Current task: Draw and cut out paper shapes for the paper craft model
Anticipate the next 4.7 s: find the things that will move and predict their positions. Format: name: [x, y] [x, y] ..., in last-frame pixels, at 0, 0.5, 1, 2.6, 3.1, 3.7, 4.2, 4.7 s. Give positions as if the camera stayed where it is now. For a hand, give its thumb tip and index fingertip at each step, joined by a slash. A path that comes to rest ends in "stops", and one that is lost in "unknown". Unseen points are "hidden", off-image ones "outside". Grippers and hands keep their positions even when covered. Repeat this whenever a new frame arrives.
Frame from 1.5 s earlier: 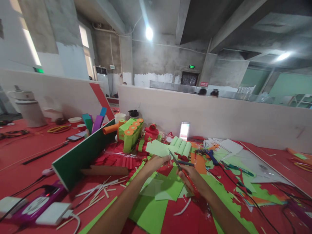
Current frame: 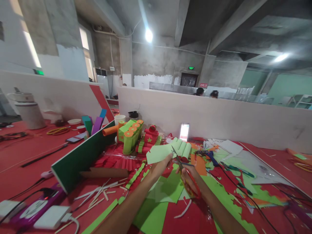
light green paper piece: [159, 154] [162, 159] [162, 160] [162, 159] [160, 155] [158, 151] stops
left hand: [171, 154]/[168, 165] [177, 154]/[179, 163] [176, 155]/[180, 163] [177, 155]/[177, 166] unknown
right hand: [182, 168]/[177, 174] [182, 167]/[180, 179] [182, 168]/[176, 177] [179, 167]/[176, 174] [177, 170]/[179, 176] [180, 170]/[179, 178] [180, 170]/[180, 179] [183, 170]/[178, 176]

